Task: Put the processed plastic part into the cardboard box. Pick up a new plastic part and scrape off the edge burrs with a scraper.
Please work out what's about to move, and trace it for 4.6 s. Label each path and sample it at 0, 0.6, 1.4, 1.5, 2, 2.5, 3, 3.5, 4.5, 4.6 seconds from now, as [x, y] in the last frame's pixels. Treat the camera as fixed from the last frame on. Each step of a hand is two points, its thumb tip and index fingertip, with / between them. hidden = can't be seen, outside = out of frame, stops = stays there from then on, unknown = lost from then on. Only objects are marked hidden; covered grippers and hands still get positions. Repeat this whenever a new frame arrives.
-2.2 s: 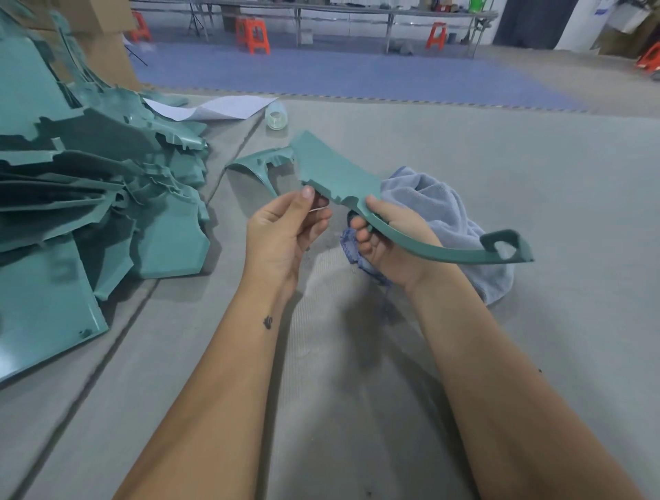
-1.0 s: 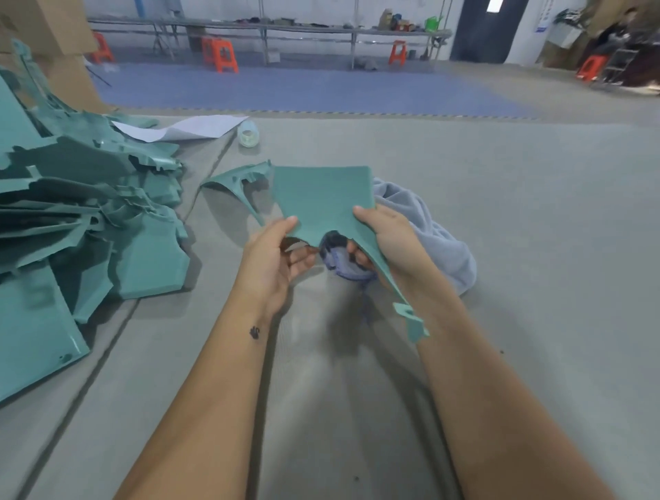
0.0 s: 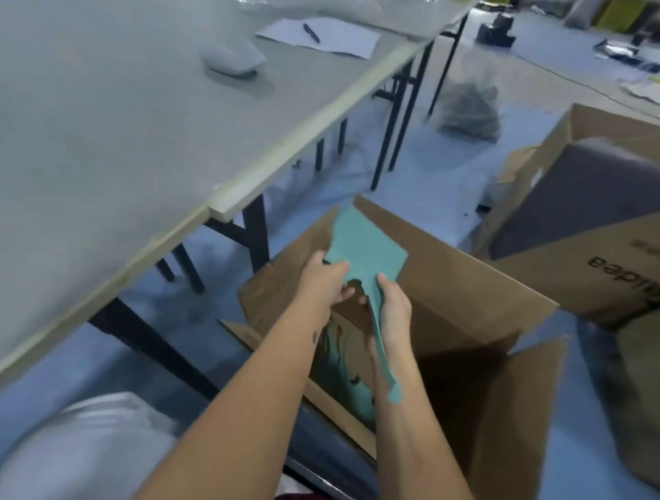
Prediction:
left hand: [346, 264]/[345, 257] [324, 221]/[332, 226] outside outside outside unknown
right hand: [375, 277]/[366, 275] [341, 230]/[334, 224] outside outside outside outside outside outside outside outside

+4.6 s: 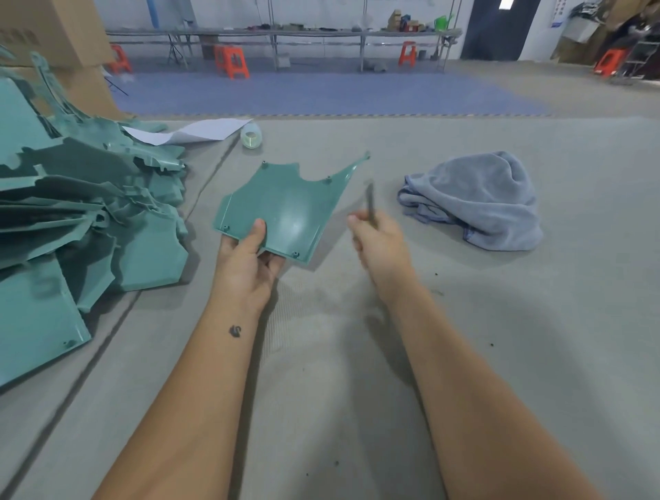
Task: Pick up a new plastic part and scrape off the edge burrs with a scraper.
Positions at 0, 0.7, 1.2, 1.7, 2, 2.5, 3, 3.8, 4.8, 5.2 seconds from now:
teal plastic panel with curved arm: [280, 208] [317, 197] [279, 211] [254, 224] [257, 215] [292, 214] [269, 197] [299, 174] [316, 178] [328, 182]
yellow-handled scraper blade: [371, 209] [364, 215] [385, 211] [430, 200] [405, 209] [344, 235] [336, 229] [326, 217] [312, 246] [329, 226]
left hand: [265, 223]/[256, 207] [298, 228]/[304, 211] [249, 210]/[241, 198] [188, 204]/[179, 206] [253, 225]/[223, 183] [272, 230]/[285, 227] [312, 268]/[324, 254] [286, 240]/[300, 253] [280, 250]/[292, 264] [284, 253]/[293, 272]
right hand: [350, 220]/[347, 223] [348, 196]/[330, 216] [364, 211]/[357, 220] [429, 199]/[413, 198] [388, 211]/[368, 205] [324, 238]/[304, 247] [323, 232]/[312, 234] [332, 216]/[315, 238] [316, 238]/[318, 263] [336, 223]/[335, 247]

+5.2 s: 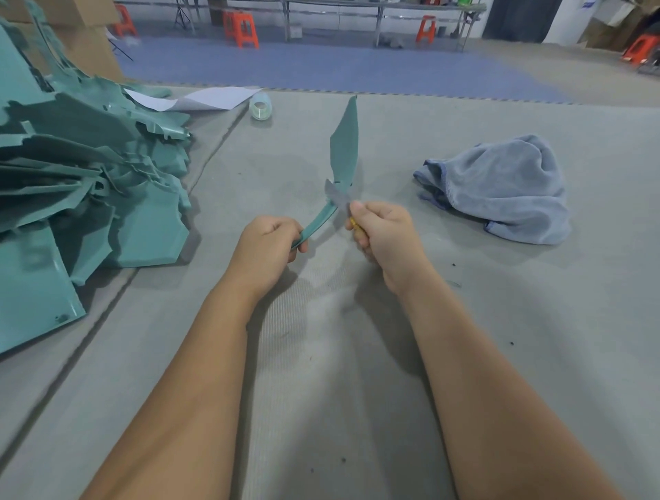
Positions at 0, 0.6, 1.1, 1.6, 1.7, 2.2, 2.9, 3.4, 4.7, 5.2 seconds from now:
teal plastic panel with curved arm: [344, 158] [353, 162] [357, 162] [356, 164] [356, 165] [353, 163] [351, 164] [341, 168] [347, 169] [347, 186]
yellow-handled scraper blade: [343, 206] [367, 205] [337, 219] [337, 221] [337, 220] [343, 215] [365, 199] [349, 207] [338, 197] [375, 162]
left hand: [294, 233]/[303, 254] [304, 229]/[294, 256] [302, 232]/[291, 258] [299, 235]/[288, 259] [300, 235]/[288, 260] [299, 235]/[289, 260] [295, 240]/[273, 264] [272, 252]/[289, 243] [312, 207]/[294, 244] [311, 210]/[292, 241]
right hand: [351, 204]/[349, 229] [374, 198]/[372, 224] [343, 210]/[345, 239] [346, 211]/[347, 237] [346, 211]/[347, 237] [351, 206]/[350, 232] [374, 192]/[371, 215] [358, 197]/[359, 224] [348, 184]/[371, 212] [386, 148]/[384, 181]

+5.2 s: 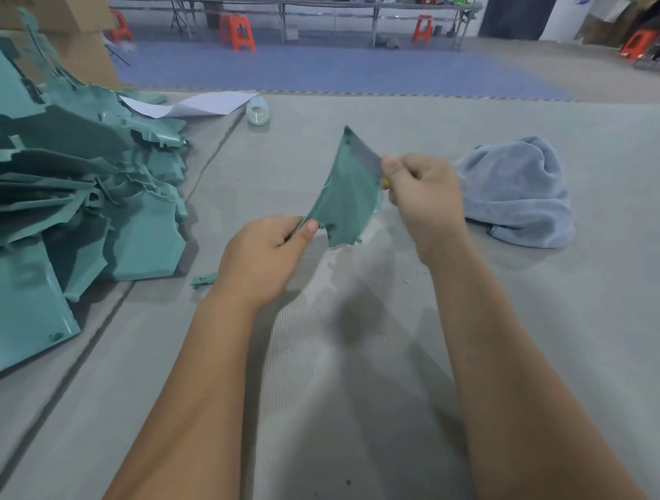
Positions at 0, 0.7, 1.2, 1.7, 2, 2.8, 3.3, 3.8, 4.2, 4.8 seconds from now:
teal plastic panel with curved arm: [346, 194] [352, 195] [348, 173] [348, 196] [351, 196] [352, 223] [360, 212] [358, 213] [352, 227] [351, 226]
yellow-handled scraper blade: [375, 169] [391, 159] [329, 207] [371, 163] [382, 170] [330, 192] [364, 159] [356, 166] [326, 205] [326, 202]
left hand: [310, 219]/[292, 251] [316, 217]/[303, 252] [313, 214]/[300, 248] [314, 217]/[301, 252] [314, 216]/[303, 253] [322, 210]/[304, 246] [323, 216]/[299, 252] stops
right hand: [386, 154]/[385, 188] [403, 149]/[401, 187] [335, 189]/[361, 217] [382, 151]/[405, 177] [401, 150]/[397, 192] [339, 181]/[353, 215] [371, 155]/[378, 187] [361, 160]/[366, 184] [332, 196]/[343, 213] [332, 194]/[349, 215]

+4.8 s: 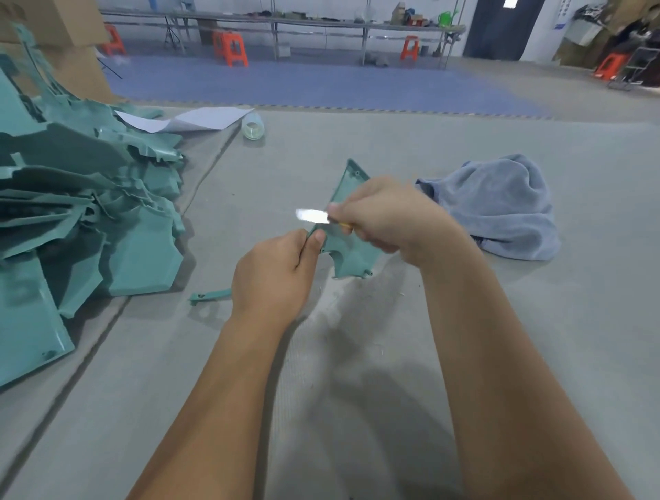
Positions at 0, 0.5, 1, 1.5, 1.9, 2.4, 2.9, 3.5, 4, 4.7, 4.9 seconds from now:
teal plastic panel with curved arm: [349, 241] [346, 241] [357, 221] [354, 224] [355, 224] [353, 227] [352, 227] [351, 227] [350, 228] [343, 229] [349, 225]
yellow-handled scraper blade: [324, 218] [322, 220] [381, 157] [365, 159] [358, 159] [349, 182] [342, 181] [351, 172] [347, 180] [361, 186] [368, 153]
left hand: [317, 229]/[293, 267] [314, 229]/[291, 269] [318, 231]/[293, 268] [316, 230]/[295, 267] [316, 233]/[296, 269] [315, 233]/[293, 269] [315, 233]/[292, 269] [315, 235]/[290, 270] [319, 235]/[292, 273] [307, 249]/[286, 273] [309, 245]/[287, 271]
right hand: [330, 209]/[347, 230] [329, 207]/[338, 224] [389, 145]/[403, 179] [359, 165]/[375, 173] [366, 156]/[359, 179] [360, 177]/[364, 201] [351, 179]/[355, 203] [358, 171]/[358, 196] [355, 179]/[357, 204] [366, 181]/[359, 208] [379, 164]/[369, 190]

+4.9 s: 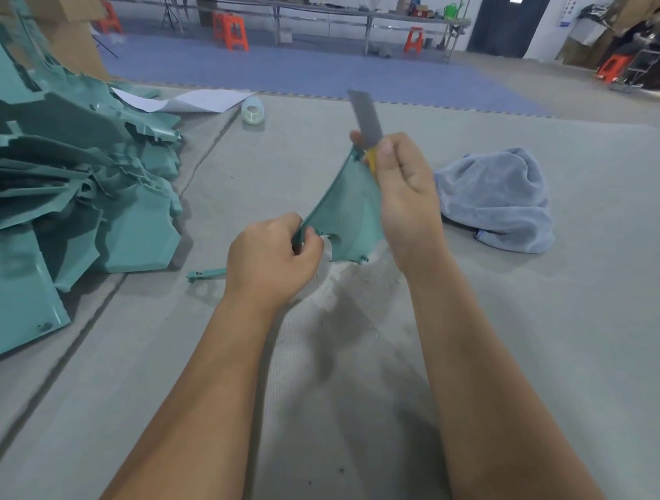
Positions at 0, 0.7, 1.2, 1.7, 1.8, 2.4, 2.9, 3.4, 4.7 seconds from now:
teal plastic panel with curved arm: [348, 208] [351, 170] [355, 215] [299, 206] [298, 202] [298, 186] [315, 179] [323, 197] [324, 189]
yellow-handled scraper blade: [369, 136] [444, 168] [399, 198] [355, 187] [376, 188] [355, 203] [313, 219] [310, 222] [364, 194]
left hand: [307, 227]/[285, 252] [320, 218]/[320, 187] [297, 226]/[302, 218] [309, 216]/[306, 212] [303, 212]/[300, 211] [283, 199]/[293, 202] [297, 202]/[309, 209] [300, 204]/[293, 219] [300, 198]/[293, 216]
right hand: [380, 147]/[369, 173] [446, 173]/[424, 178] [396, 196]/[385, 204] [354, 185]/[340, 189] [375, 188]/[361, 191] [367, 193]/[333, 211] [319, 222]/[319, 232] [311, 224]/[306, 228] [365, 196]/[365, 204]

